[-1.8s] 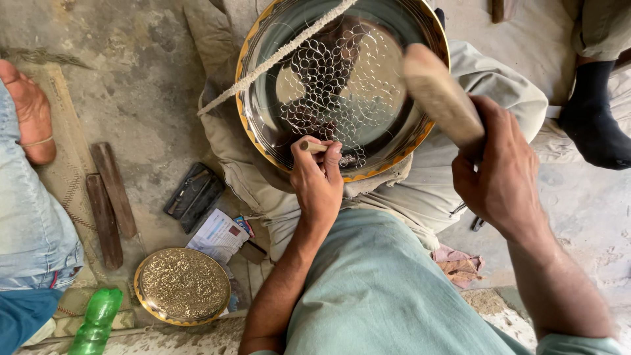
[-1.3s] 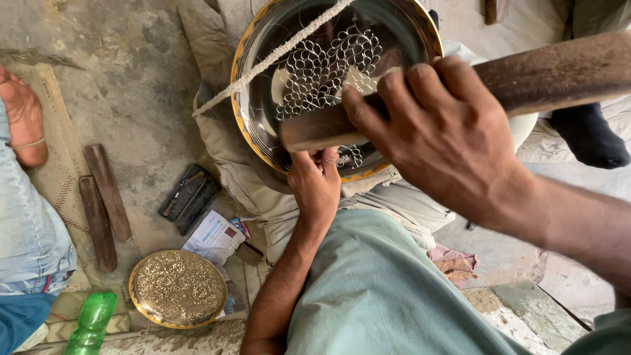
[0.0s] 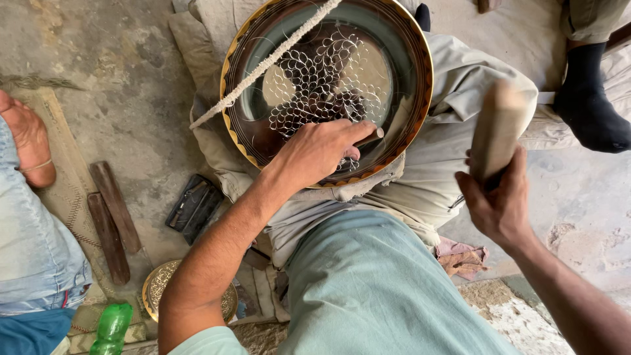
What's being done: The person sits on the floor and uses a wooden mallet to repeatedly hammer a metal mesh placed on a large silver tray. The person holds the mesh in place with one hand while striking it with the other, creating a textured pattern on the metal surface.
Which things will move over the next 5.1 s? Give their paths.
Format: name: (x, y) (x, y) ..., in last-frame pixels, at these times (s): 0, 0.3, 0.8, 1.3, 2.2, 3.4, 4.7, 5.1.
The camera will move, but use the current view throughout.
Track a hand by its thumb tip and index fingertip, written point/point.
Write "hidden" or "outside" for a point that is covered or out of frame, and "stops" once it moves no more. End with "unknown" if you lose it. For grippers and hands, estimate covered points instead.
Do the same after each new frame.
wooden mallet stick: (495, 138) (447, 138) (437, 100) (427, 89) (489, 153) (491, 183) (487, 162) (463, 149)
small metal chisel: (369, 139) (360, 134) (315, 139) (309, 146) (179, 161) (209, 145) (349, 134) (368, 142)
left hand: (354, 140)/(374, 125) (341, 142)/(357, 129) (331, 141)/(316, 137) (327, 144)/(312, 149) (202, 142)/(186, 152) (218, 117)/(206, 116) (356, 156)/(353, 127) (354, 153)/(369, 132)
right hand: (464, 173)/(493, 143) (452, 152)/(451, 117) (402, 98)/(375, 76) (367, 102)/(345, 74) (466, 155)/(482, 141) (467, 182)/(481, 163) (458, 185)/(479, 162) (451, 178)/(474, 150)

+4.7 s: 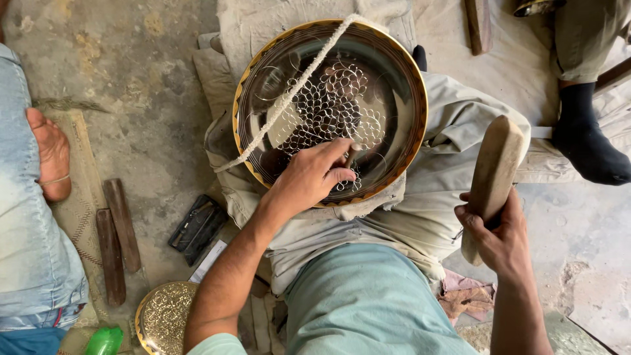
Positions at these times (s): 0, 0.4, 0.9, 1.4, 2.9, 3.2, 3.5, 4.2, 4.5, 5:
wooden mallet stick: (490, 187) (465, 174) (436, 176) (440, 152) (464, 105) (404, 95) (424, 91) (380, 118) (426, 101) (439, 127)
small metal chisel: (351, 155) (370, 164) (370, 163) (355, 153) (319, 148) (318, 146) (309, 166) (303, 163) (309, 174) (351, 148)
left hand: (357, 177)/(355, 148) (356, 174)/(371, 154) (352, 172)/(369, 163) (348, 167)/(352, 151) (332, 153)/(320, 140) (332, 151)/(322, 142) (326, 156)/(314, 155) (323, 161)/(311, 163) (328, 160)/(315, 160) (344, 150)/(351, 142)
right hand: (462, 210)/(482, 188) (454, 203)/(477, 175) (437, 196)/(448, 171) (441, 164)/(441, 128) (457, 113)/(434, 74) (419, 107)/(399, 63) (378, 109)/(342, 84) (380, 125)/(341, 81) (373, 120)/(330, 90) (459, 140)/(446, 98)

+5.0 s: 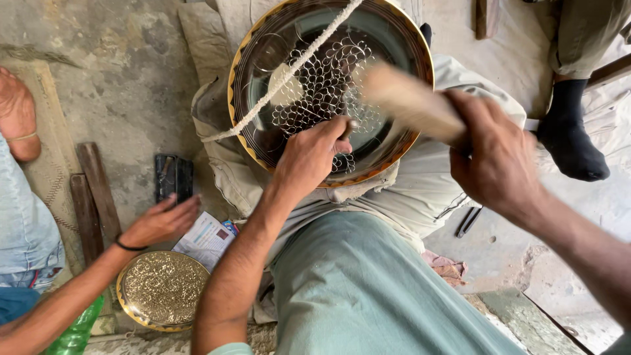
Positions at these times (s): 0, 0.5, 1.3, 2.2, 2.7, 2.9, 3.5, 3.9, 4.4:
wooden mallet stick: (439, 118) (448, 166) (456, 99) (381, 109) (475, 133) (468, 147) (434, 109) (425, 103) (404, 74)
small metal chisel: (348, 131) (367, 148) (316, 142) (309, 143) (354, 133) (372, 141) (329, 134) (317, 143) (326, 135)
left hand: (341, 133)/(349, 125) (351, 140)/(366, 140) (333, 142)/(323, 137) (331, 143)/(320, 146) (359, 140)/(359, 127) (356, 141)/(372, 132) (344, 141)/(333, 135) (338, 145)/(327, 146) (344, 141)/(333, 138)
right hand: (457, 133)/(450, 90) (459, 177)/(453, 141) (410, 100)/(389, 72) (388, 114)/(364, 82) (462, 136)/(456, 102) (469, 165)/(478, 128) (437, 110)/(421, 84) (397, 105)/(379, 75) (431, 103)/(408, 65)

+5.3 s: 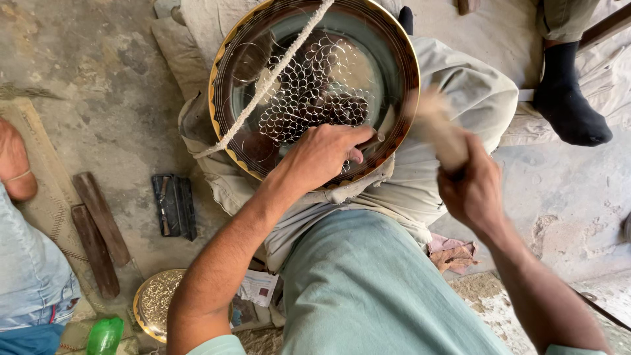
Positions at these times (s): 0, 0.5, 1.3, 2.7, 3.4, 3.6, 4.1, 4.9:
wooden mallet stick: (446, 140) (438, 103) (460, 83) (461, 140) (396, 115) (433, 136) (461, 105) (465, 176)
small metal chisel: (370, 142) (323, 138) (344, 134) (361, 147) (308, 145) (318, 142) (343, 135) (371, 164)
left hand: (355, 143)/(372, 138) (339, 145)/(329, 140) (355, 148)/(346, 129) (347, 153)/(359, 146) (329, 152)/(316, 151) (322, 147)/(314, 141) (352, 154)/(345, 132) (353, 168)/(377, 158)
right hand: (451, 163)/(448, 135) (426, 105)/(409, 77) (456, 122)/(466, 69) (435, 175)/(453, 146) (377, 113)/(364, 89) (410, 142)/(394, 109) (443, 142)/(471, 107) (427, 199)/(452, 177)

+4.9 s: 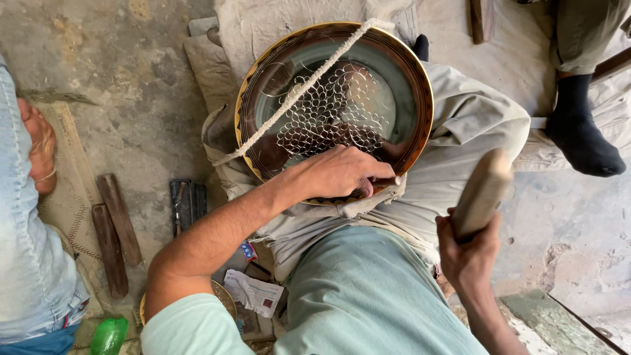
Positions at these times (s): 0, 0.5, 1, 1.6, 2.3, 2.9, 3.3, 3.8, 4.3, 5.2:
wooden mallet stick: (479, 199) (429, 220) (444, 209) (481, 185) (464, 154) (410, 126) (412, 127) (424, 127) (476, 166) (449, 170)
small metal chisel: (386, 182) (384, 200) (380, 188) (376, 169) (340, 155) (311, 167) (311, 170) (322, 153) (371, 166) (318, 165)
left hand: (368, 185)/(393, 177) (365, 192)/(393, 197) (361, 188)/(382, 183) (353, 177)/(371, 169) (349, 168)/(333, 160) (331, 169)/(315, 175) (332, 171)/(317, 177) (339, 163)/(325, 154) (354, 175)/(372, 154) (333, 169)/(317, 159)
right hand: (440, 220)/(466, 199) (424, 225)/(447, 209) (422, 220)/(449, 202) (442, 212)/(470, 188) (447, 150)/(437, 125) (399, 134)/(380, 96) (383, 130)/(369, 103) (436, 149)/(440, 104) (467, 208)/(484, 165) (444, 180)/(426, 133)

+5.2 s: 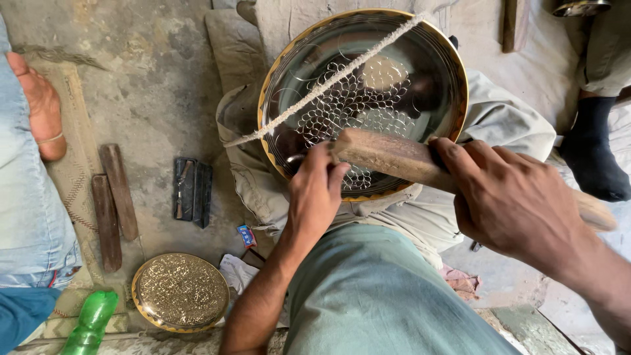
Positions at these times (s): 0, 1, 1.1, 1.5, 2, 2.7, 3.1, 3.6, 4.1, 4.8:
wooden mallet stick: (468, 177) (438, 132) (483, 140) (445, 154) (469, 184) (451, 176) (464, 174) (464, 151) (452, 158) (413, 123)
small metal chisel: (333, 158) (328, 155) (335, 157) (358, 152) (371, 162) (375, 161) (349, 153) (326, 160) (325, 159) (330, 155)
left hand: (348, 164)/(332, 152) (348, 164)/(330, 152) (351, 165)/(332, 150) (364, 168)/(358, 147) (366, 174)/(374, 150) (359, 169)/(373, 157) (355, 168)/(347, 148) (342, 166)/(326, 156) (343, 162)/(327, 156) (347, 165)/(331, 158)
right hand: (461, 186)/(449, 137) (437, 142)/(413, 105) (447, 140)/(424, 107) (474, 176)/(463, 141) (467, 216)/(484, 175) (451, 205)/(469, 175) (458, 171)/(453, 140) (433, 148)/(410, 117) (444, 162)/(433, 124) (442, 135)/(430, 102)

